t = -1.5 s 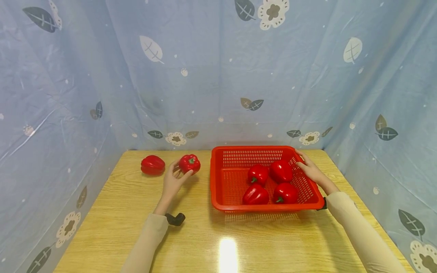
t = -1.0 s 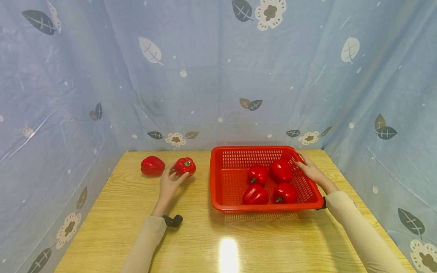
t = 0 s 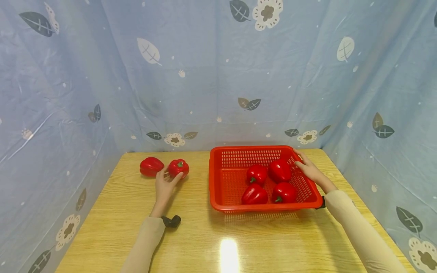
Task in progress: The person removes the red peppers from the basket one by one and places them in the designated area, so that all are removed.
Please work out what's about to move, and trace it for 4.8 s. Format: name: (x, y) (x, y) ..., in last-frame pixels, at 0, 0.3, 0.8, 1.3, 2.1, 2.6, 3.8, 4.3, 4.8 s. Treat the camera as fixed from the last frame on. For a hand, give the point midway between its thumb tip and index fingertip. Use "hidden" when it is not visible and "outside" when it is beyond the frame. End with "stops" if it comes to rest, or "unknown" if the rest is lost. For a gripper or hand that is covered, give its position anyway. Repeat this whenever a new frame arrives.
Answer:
red bell pepper: (178, 169) (177, 168) (174, 167) (173, 165) stops
left hand: (176, 170) (174, 170) (171, 167) (171, 166) (169, 164) (169, 163) (168, 161) (172, 157) (182, 155)

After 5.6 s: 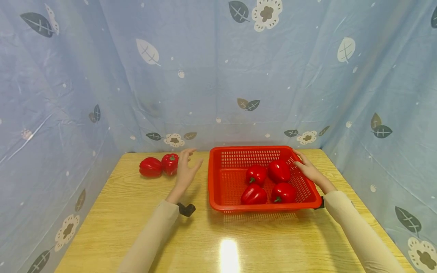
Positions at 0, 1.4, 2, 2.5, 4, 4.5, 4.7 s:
left hand: (200, 155) (222, 156) (230, 160) (238, 166) (256, 169) (261, 173) (262, 175)

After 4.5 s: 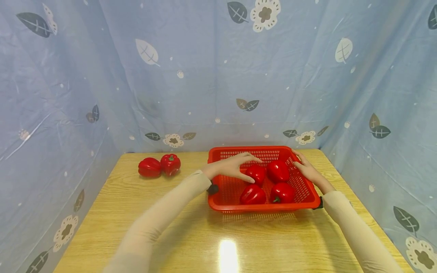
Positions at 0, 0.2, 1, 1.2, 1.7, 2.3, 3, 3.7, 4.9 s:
left hand: (260, 173) (261, 175) (259, 187) (259, 189) (258, 194) (258, 197) (257, 195) (258, 196) (257, 188)

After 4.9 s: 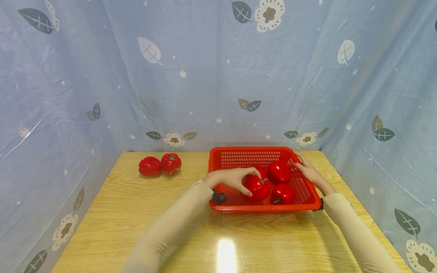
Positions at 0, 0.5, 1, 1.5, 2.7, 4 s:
red bell pepper: (256, 189) (254, 186) (250, 179) (241, 174) (218, 158) (201, 158)
left hand: (258, 189) (255, 186) (249, 179) (241, 173) (217, 157) (199, 157)

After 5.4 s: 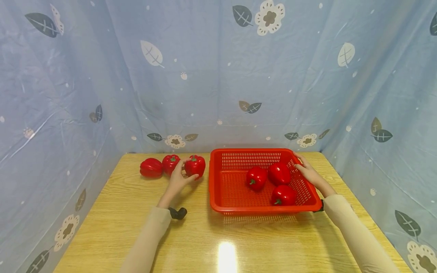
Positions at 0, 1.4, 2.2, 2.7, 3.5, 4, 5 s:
red bell pepper: (195, 167) (193, 167) (192, 167) (192, 167) (195, 163) (199, 153) (199, 153)
left hand: (195, 168) (193, 169) (193, 168) (193, 168) (193, 167) (194, 166) (202, 152)

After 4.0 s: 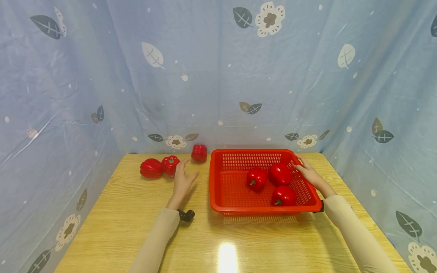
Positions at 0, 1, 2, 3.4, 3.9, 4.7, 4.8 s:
red bell pepper: (199, 154) (200, 154) (200, 155) (197, 165) stops
left hand: (195, 166) (202, 153) (204, 153) (200, 162) (200, 158) (208, 146) (210, 144)

